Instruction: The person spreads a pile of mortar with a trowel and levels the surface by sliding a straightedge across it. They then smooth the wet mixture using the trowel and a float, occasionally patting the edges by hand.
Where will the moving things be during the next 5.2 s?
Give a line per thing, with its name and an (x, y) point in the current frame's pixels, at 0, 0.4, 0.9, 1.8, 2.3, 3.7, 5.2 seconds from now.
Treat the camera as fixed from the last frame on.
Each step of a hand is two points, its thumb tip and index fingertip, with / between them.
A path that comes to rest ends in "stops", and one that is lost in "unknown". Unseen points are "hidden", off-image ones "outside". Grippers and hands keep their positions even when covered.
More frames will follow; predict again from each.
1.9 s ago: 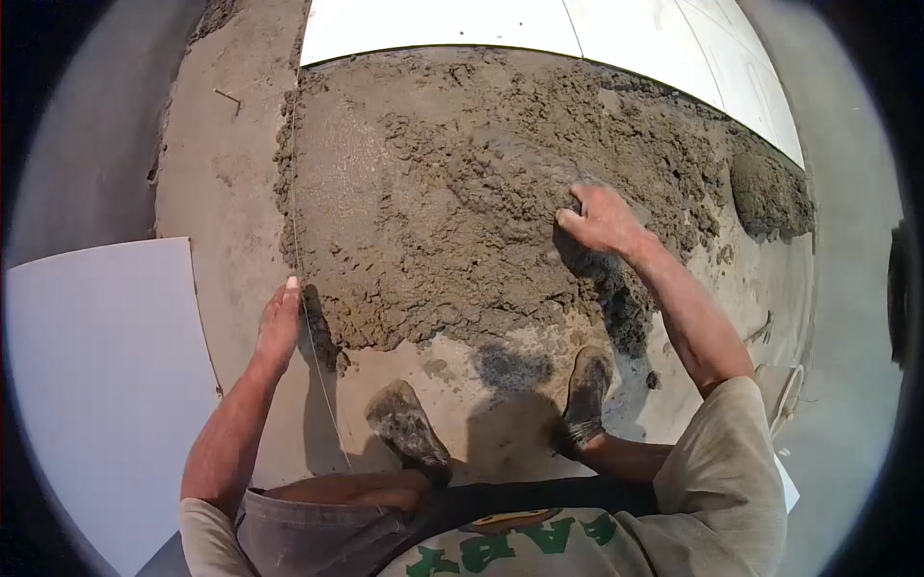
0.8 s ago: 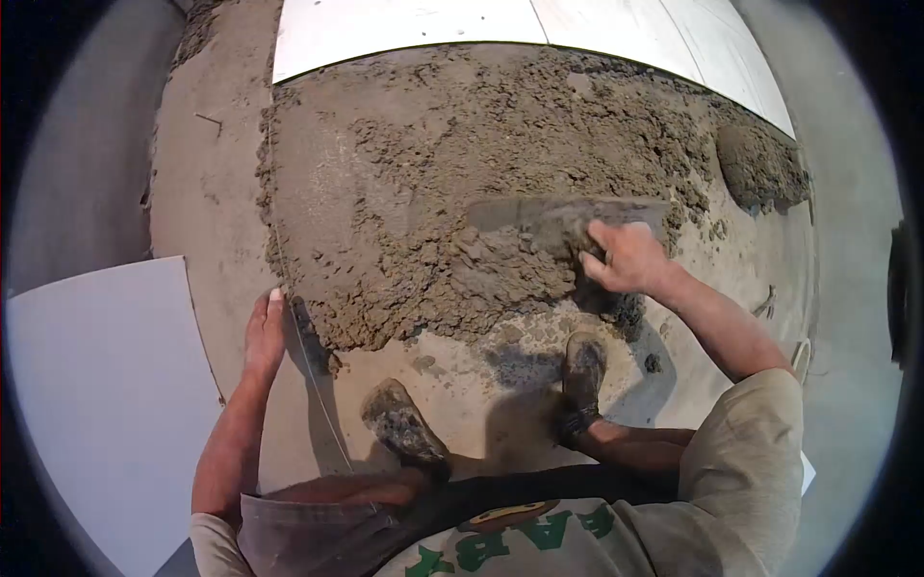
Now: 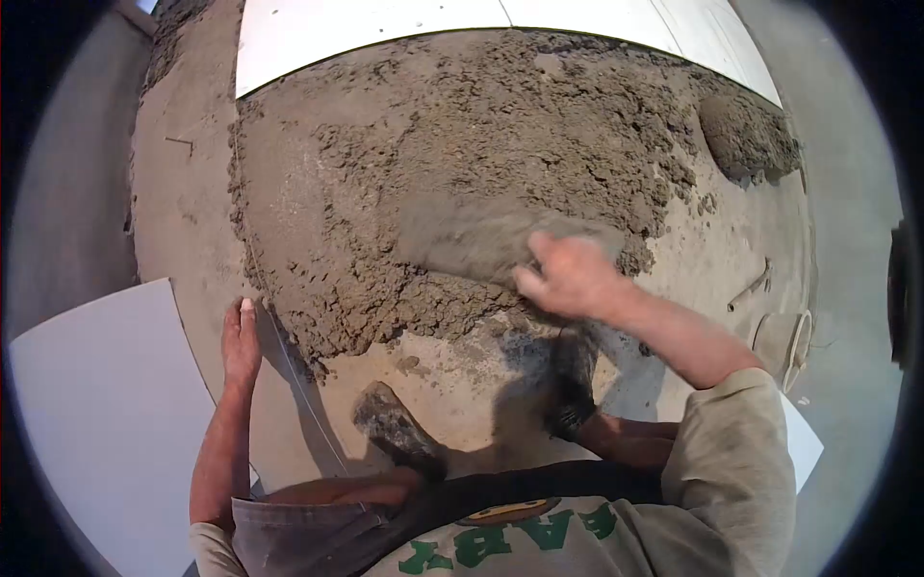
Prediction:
rectangular mortar trowel: (513, 242) (552, 222) (527, 237) (319, 310) (358, 244) (343, 220) (363, 151)
left hand: (247, 302)/(241, 300) (235, 279)/(229, 278) (231, 277)/(228, 278) (202, 284)/(209, 287) (216, 267)/(222, 272) (237, 257)/(244, 263) (242, 247)/(241, 250)
right hand: (522, 274)/(545, 255) (562, 248)/(585, 235) (545, 223)/(543, 245) (324, 310)/(345, 291) (372, 255)/(386, 230) (335, 200)/(362, 204) (366, 120)/(388, 138)

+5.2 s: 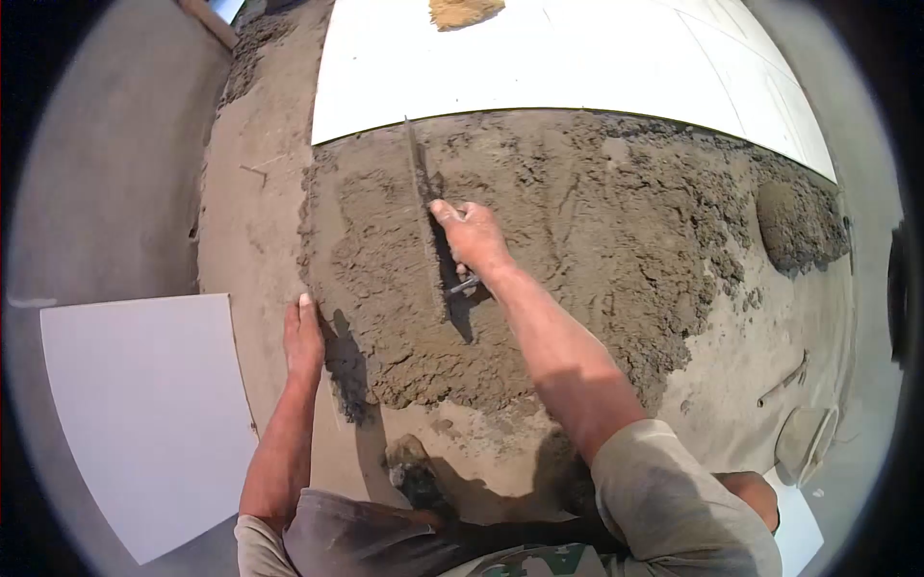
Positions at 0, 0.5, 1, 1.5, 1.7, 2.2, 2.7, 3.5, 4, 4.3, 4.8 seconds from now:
rectangular mortar trowel: (430, 231) (569, 211) (575, 217) (580, 205) (569, 206) (526, 205) (429, 226) (609, 200) (568, 268) (541, 323) (573, 223)
left hand: (306, 296)/(304, 295) (312, 289)/(308, 288) (284, 307)/(280, 305) (270, 318)/(271, 316) (274, 315)/(275, 310) (259, 330)/(263, 326) (252, 350)/(254, 345) (274, 336)/(275, 329) (281, 302)/(279, 299) (283, 310)/(282, 305) (277, 330)/(274, 324)
right hand: (435, 204)/(455, 219) (577, 185)/(580, 213) (577, 201)/(600, 213) (574, 190)/(598, 207) (569, 193)/(588, 198) (524, 202)/(537, 199) (423, 219)/(439, 212) (612, 179)/(631, 181) (567, 252)/(591, 258) (542, 323)/(568, 313) (567, 189)/(594, 200)

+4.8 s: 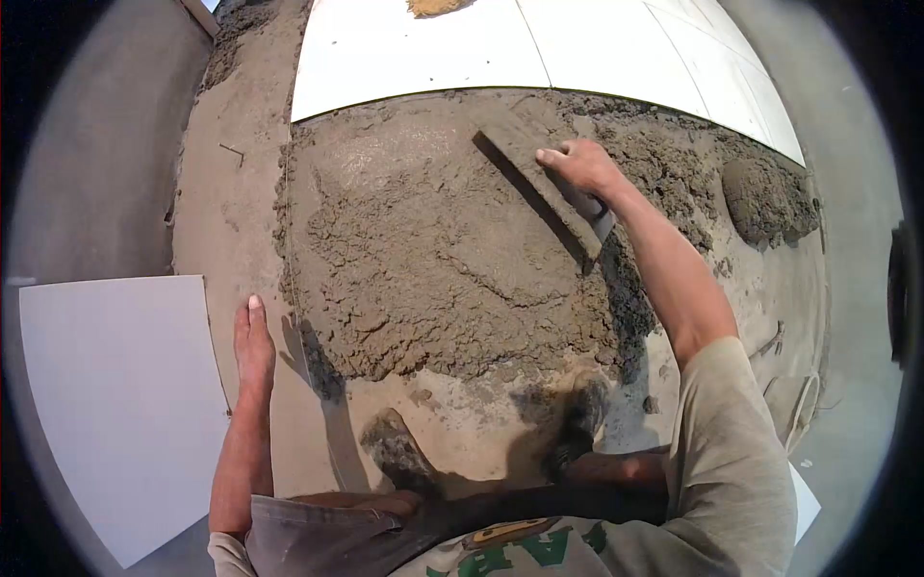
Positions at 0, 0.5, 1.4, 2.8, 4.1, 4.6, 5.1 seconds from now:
rectangular mortar trowel: (543, 188) (476, 285) (401, 314) (317, 327) (356, 206) (371, 326) (372, 290)
left hand: (254, 297)/(251, 296) (262, 279)/(263, 283) (264, 294)/(274, 300) (257, 300)/(277, 304) (263, 302)/(279, 309) (267, 298)/(290, 307) (266, 300)/(289, 311)
right hand: (536, 155)/(562, 166) (478, 273)/(511, 275) (398, 303)/(431, 299) (314, 298)/(335, 319) (357, 188)/(383, 180) (372, 336)/(388, 315) (380, 304)/(392, 285)

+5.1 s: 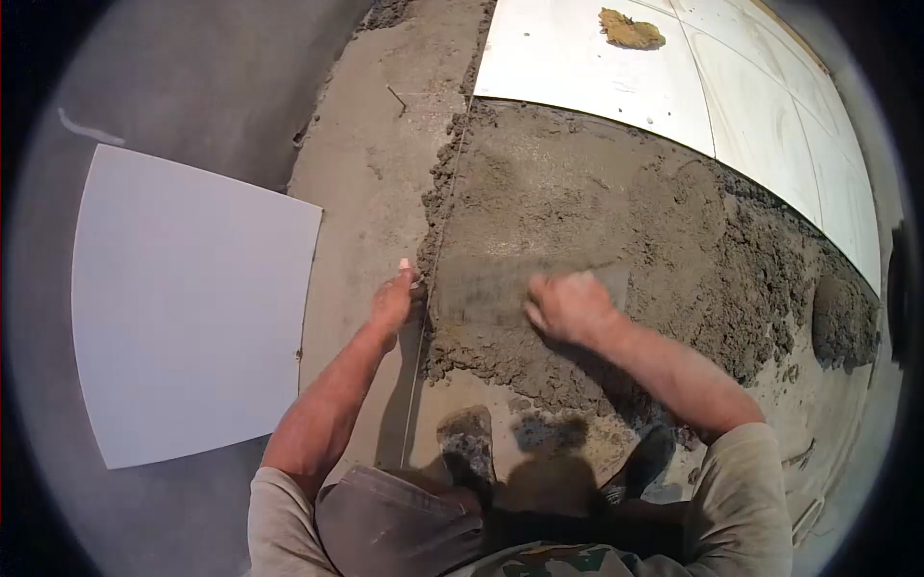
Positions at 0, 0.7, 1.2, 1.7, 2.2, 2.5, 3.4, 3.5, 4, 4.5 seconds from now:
rectangular mortar trowel: (528, 293) (586, 192) (506, 321) (526, 380) (677, 343) (818, 391) (775, 379) (766, 381) (760, 372) (774, 393)
left hand: (407, 262)/(418, 279) (402, 256)/(414, 276) (407, 270)/(418, 288) (424, 280)/(423, 291) (451, 284)/(436, 276) (457, 269)/(445, 265) (501, 289)/(474, 265) (496, 295)/(469, 274) (530, 303)/(499, 280) (481, 299)/(449, 269)
right hand: (533, 310)/(548, 295) (595, 184)/(615, 183) (520, 326)/(540, 318) (527, 391)/(547, 377) (682, 354)/(696, 345) (816, 400)/(822, 398) (776, 376)/(777, 380) (767, 385)/(767, 388) (758, 367)/(756, 372) (791, 376)/(781, 381)

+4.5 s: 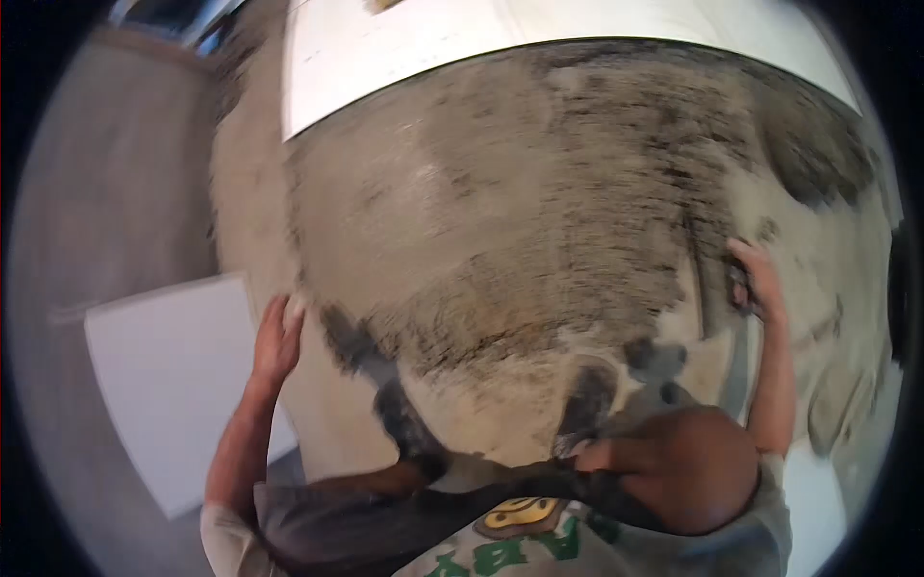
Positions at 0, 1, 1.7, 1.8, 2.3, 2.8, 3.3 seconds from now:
rectangular mortar trowel: (718, 271) (377, 327) (336, 350) (350, 349) (356, 335) (354, 337) (382, 260)
left hand: (299, 310)/(283, 296) (332, 385)/(343, 370) (321, 383)/(332, 367) (321, 381)/(333, 363) (334, 373)/(344, 357) (331, 382)/(341, 364) (334, 388)/(342, 372)
right hand: (734, 242)/(725, 251) (409, 356)/(401, 345) (341, 361)/(360, 332) (356, 361)/(371, 333) (355, 346)/(378, 317) (356, 350)/(373, 322) (372, 252)/(408, 236)

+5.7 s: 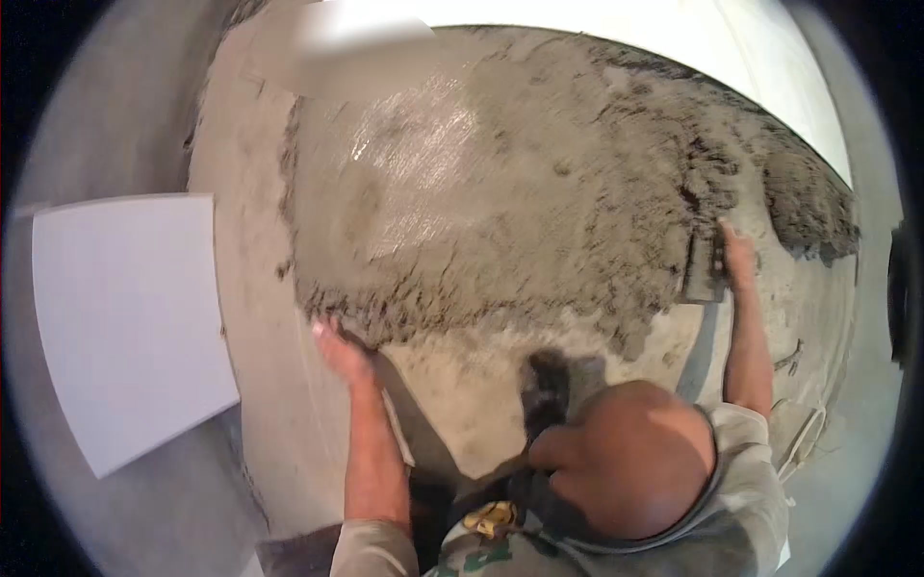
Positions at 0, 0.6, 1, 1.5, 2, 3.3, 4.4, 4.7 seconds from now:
rectangular mortar trowel: (707, 252) (509, 294) (394, 282) (401, 303) (370, 284) (361, 217) (371, 230) (380, 149)
left hand: (318, 326)/(321, 316) (304, 334)/(311, 319) (301, 334)/(307, 316) (305, 332)/(311, 315) (306, 327)/(309, 323) (304, 333)/(301, 332) (299, 333)/(308, 319) (293, 333)/(299, 320)
right hand: (720, 223)/(722, 231) (544, 305)/(546, 291) (415, 329)/(428, 310) (405, 294)/(436, 278) (372, 295)/(394, 268) (365, 238)/(390, 214) (373, 252)/(392, 231) (374, 159)/(403, 152)

